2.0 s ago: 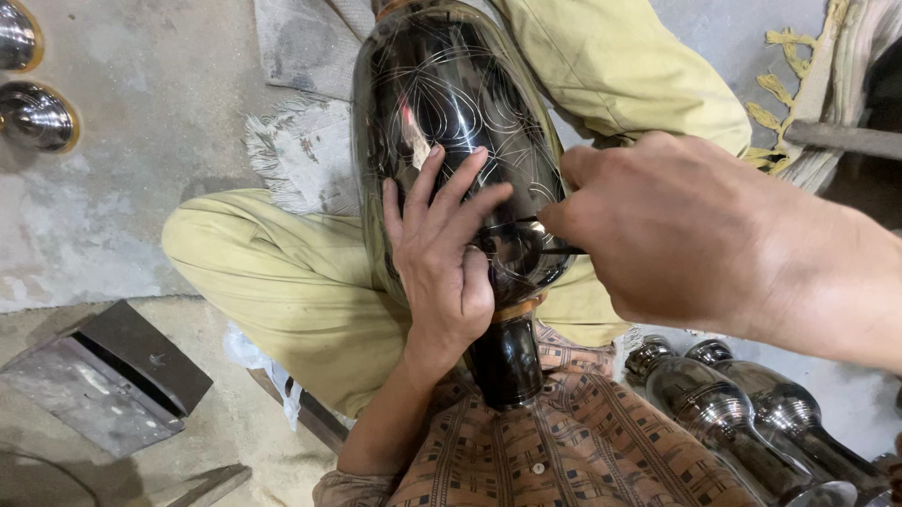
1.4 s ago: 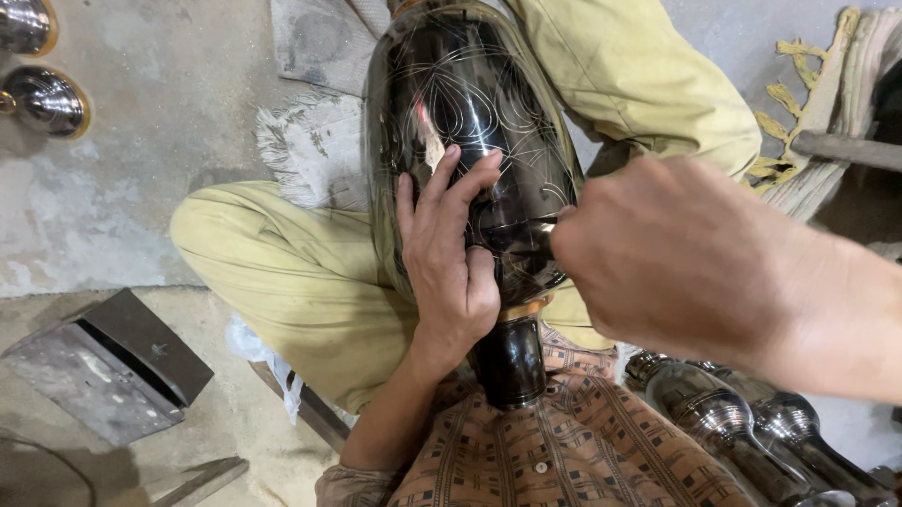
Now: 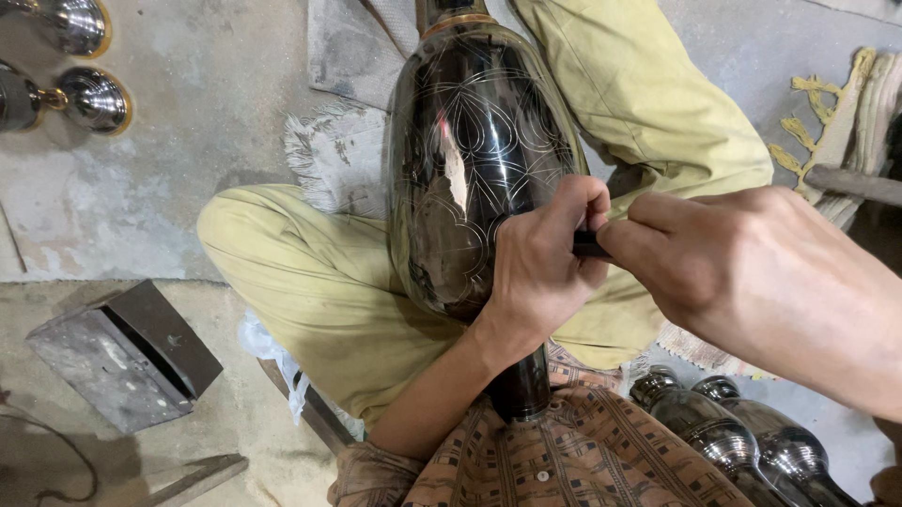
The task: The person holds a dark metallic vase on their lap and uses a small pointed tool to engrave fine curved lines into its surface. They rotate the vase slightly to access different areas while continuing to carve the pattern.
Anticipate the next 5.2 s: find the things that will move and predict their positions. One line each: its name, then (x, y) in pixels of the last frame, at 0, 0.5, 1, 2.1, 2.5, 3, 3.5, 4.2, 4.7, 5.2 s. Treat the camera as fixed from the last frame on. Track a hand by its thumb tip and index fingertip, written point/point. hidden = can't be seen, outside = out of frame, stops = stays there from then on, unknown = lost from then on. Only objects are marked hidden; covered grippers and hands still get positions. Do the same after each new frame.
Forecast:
large dark engraved vase: (483, 176) (485, 175) (486, 174) (499, 171) stops
black metal engraving divider: (588, 244) (571, 236) (568, 221) (594, 216) (592, 224) (610, 230) (604, 240) (598, 257) (600, 260) (579, 241)
left hand: (607, 222)/(596, 207) (609, 252)/(549, 145) (552, 258)/(468, 158) (561, 257)/(477, 159) (556, 264)/(544, 242) (556, 263)/(546, 243) (558, 265)/(545, 242) (495, 267)/(496, 199) (496, 267)/(507, 196) (515, 283)/(546, 220)
right hand: (665, 247)/(621, 223) (639, 236)/(600, 219) (607, 193)/(577, 200) (628, 209)/(615, 193) (629, 225)/(606, 216) (633, 251)/(628, 217) (612, 272)/(639, 240) (667, 270)/(586, 257) (657, 299)/(609, 268) (644, 244)/(660, 251)

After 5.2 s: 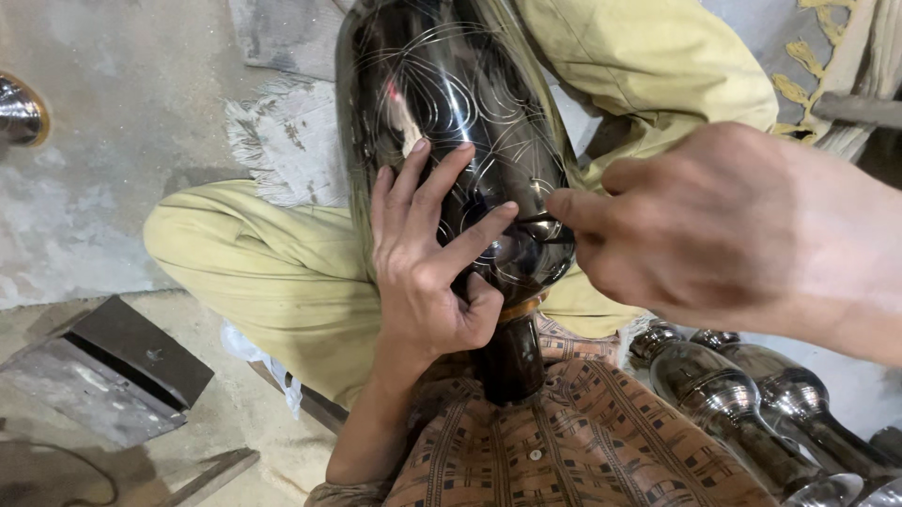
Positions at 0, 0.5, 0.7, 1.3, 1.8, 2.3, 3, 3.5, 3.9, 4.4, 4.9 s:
large dark engraved vase: (454, 149) (458, 139) (460, 137) (446, 157) (442, 161) (427, 154) (432, 151) (449, 143) (455, 140) (445, 145) (426, 148)
black metal engraving divider: (550, 225) (544, 223) (541, 221) (537, 223) (537, 232) (512, 223) (539, 182) (573, 203) (578, 205) (550, 206) (485, 204)
left hand: (482, 279)/(509, 207) (483, 280)/(515, 213) (478, 271)/(481, 184) (495, 287)/(492, 183) (536, 247)/(530, 224) (511, 267)/(435, 165) (512, 272)/(441, 168) (517, 269)/(444, 170) (519, 268)/(444, 170) (515, 266)/(445, 167) (509, 266)/(444, 168)
right hand: (621, 225)/(640, 230) (608, 227)/(654, 219) (590, 227)/(638, 222) (601, 229)/(645, 228) (588, 227)/(568, 216) (587, 204)/(558, 180) (590, 170)/(531, 167) (637, 200)/(568, 169) (620, 215)/(562, 173) (597, 202)/(524, 181) (541, 193)/(572, 189)

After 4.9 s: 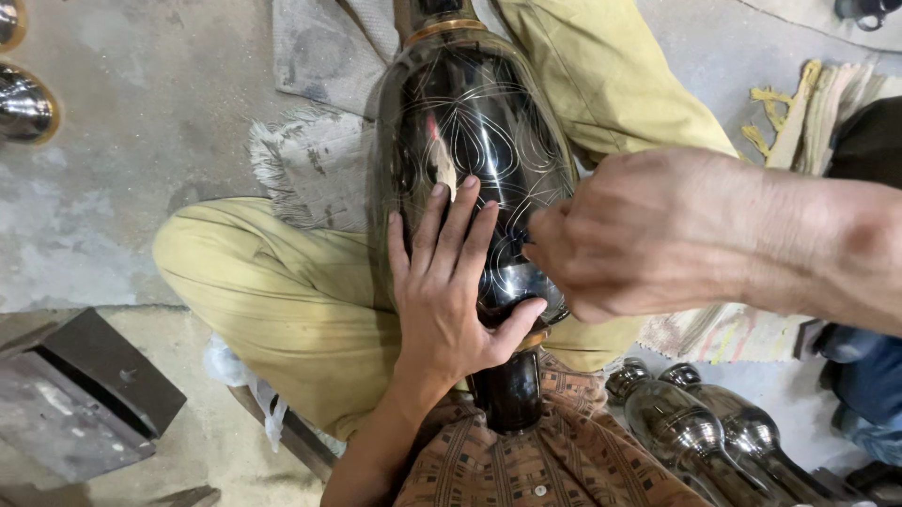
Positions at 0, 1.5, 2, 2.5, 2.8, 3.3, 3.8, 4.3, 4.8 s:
large dark engraved vase: (472, 183) (476, 189) (473, 185) (482, 183) (490, 180) (495, 177) (509, 193) (479, 192) (501, 192)
black metal engraving divider: (523, 239) (594, 252) (589, 265) (585, 276) (582, 279) (568, 249) (673, 194) (595, 163) (657, 213)
left hand: (541, 299)/(489, 204) (575, 269)/(563, 249) (544, 308)/(461, 185) (546, 308)/(466, 185) (549, 310)/(469, 186) (553, 312)/(468, 186) (473, 273)/(397, 178) (371, 237)/(356, 179) (403, 260)/(361, 193)
right hand: (579, 234)/(607, 232) (602, 264)/(581, 241) (587, 305)/(565, 323) (698, 298)/(589, 281) (666, 298)/(600, 250) (643, 240)/(622, 234) (637, 218)/(607, 179) (606, 181)/(581, 176) (634, 232)/(636, 214)

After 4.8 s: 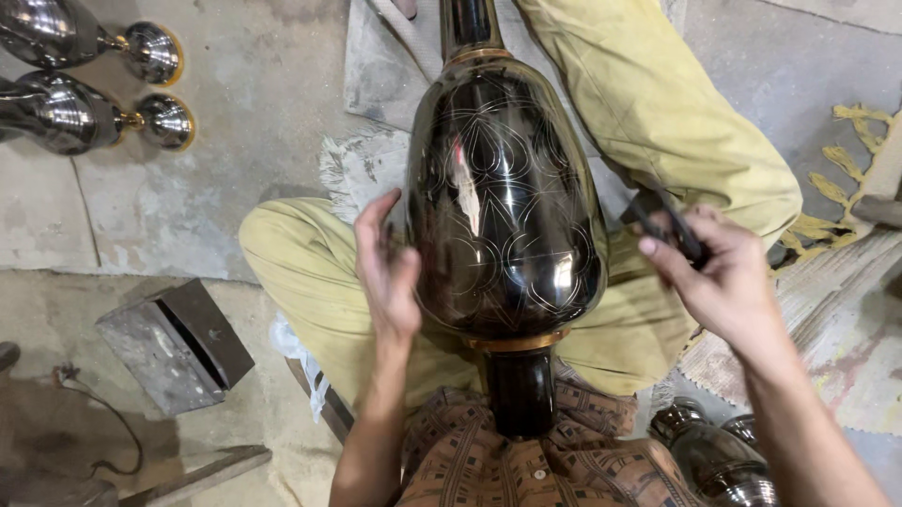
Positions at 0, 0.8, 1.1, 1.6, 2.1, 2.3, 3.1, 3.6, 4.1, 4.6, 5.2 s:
black metal engraving divider: (668, 228) (631, 255) (630, 254) (629, 253) (626, 252) (626, 252) (626, 253) (625, 253) (604, 243) (579, 229) (586, 236)
left hand: (411, 251)/(390, 199) (570, 309)/(571, 259) (570, 310)/(573, 257) (570, 310)/(573, 259) (570, 308)/(573, 258) (571, 309)/(572, 261) (571, 308)/(571, 259) (569, 308)/(572, 256) (565, 310)/(564, 266) (501, 288)/(482, 266) (564, 275)/(570, 257)
right hand: (643, 246)/(648, 229) (642, 283)/(628, 244) (634, 281)/(627, 241) (644, 281)/(625, 240) (641, 279)/(622, 241) (643, 279)/(624, 241) (644, 281)/(626, 239) (636, 278)/(624, 239) (627, 258)/(604, 226) (609, 227)/(584, 237) (578, 247)/(534, 238)

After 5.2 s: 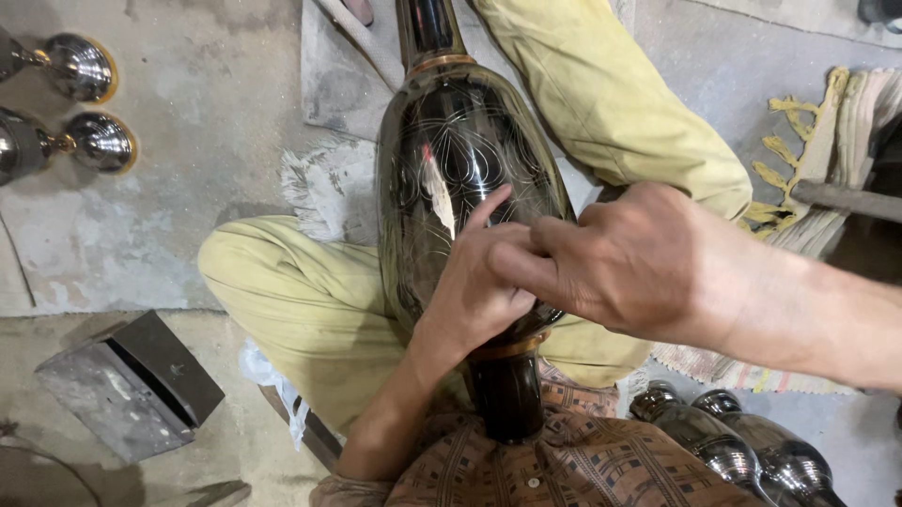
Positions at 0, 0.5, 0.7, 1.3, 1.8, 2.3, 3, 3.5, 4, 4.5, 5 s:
black metal engraving divider: (577, 240) (598, 254) (576, 251) (548, 249) (558, 227) (582, 260) (613, 261) (542, 252) (577, 277) (579, 282) (562, 251)
left hand: (549, 276)/(553, 259) (555, 269)/(565, 251) (560, 262)/(565, 256) (524, 299)/(405, 202) (525, 302)/(425, 210) (529, 294)/(428, 213) (595, 251)/(576, 243) (545, 310)/(481, 188) (548, 311)/(485, 189) stops
right hand: (565, 249)/(520, 243) (547, 278)/(507, 191) (572, 259)/(550, 251) (618, 224)/(587, 223) (615, 206)/(570, 210) (637, 264)/(623, 255) (574, 244)/(588, 262) (569, 261)/(565, 255) (641, 281)/(561, 270) (668, 285)/(644, 278) (606, 238)/(553, 240)

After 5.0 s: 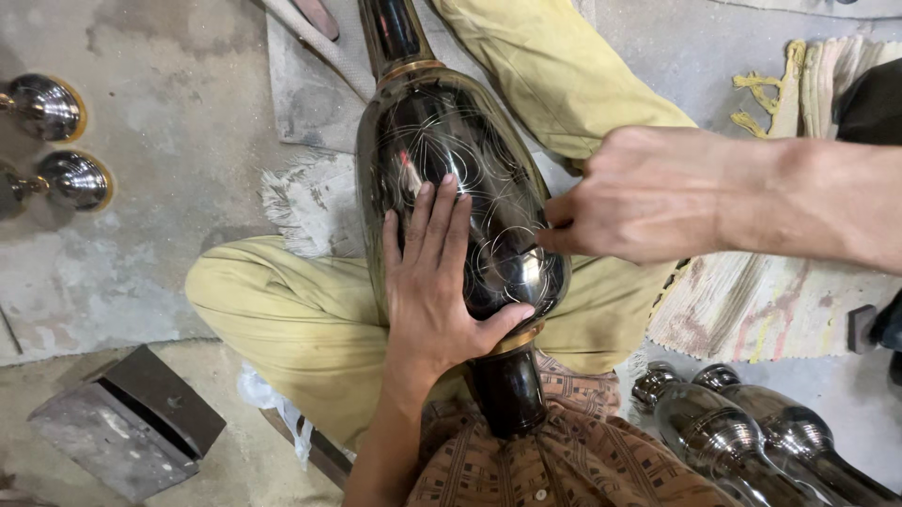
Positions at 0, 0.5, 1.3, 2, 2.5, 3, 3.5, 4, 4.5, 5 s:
large dark engraved vase: (461, 211) (464, 213) (462, 215) (464, 200) (466, 197) (467, 194) (467, 192) (465, 191) (466, 187) (464, 197)
black metal engraving divider: (543, 239) (606, 181) (583, 177) (609, 232) (606, 230) (606, 228) (603, 228) (594, 228) (562, 225) (538, 233)
left hand: (535, 306)/(461, 192) (422, 258)/(365, 191) (362, 259)/(348, 209) (555, 300)/(547, 241) (556, 295)/(548, 240) (557, 294)/(550, 239) (558, 293)/(549, 238) (557, 291)/(545, 237) (518, 300)/(504, 282) (488, 302)/(471, 281)
right hand: (584, 222)/(533, 229) (575, 233)/(529, 176) (564, 188)/(550, 176) (614, 256)/(604, 217) (605, 249)/(594, 215) (607, 250)/(596, 215) (611, 248)/(593, 213) (604, 247)/(587, 215) (577, 240)/(560, 217) (586, 217)/(512, 241)

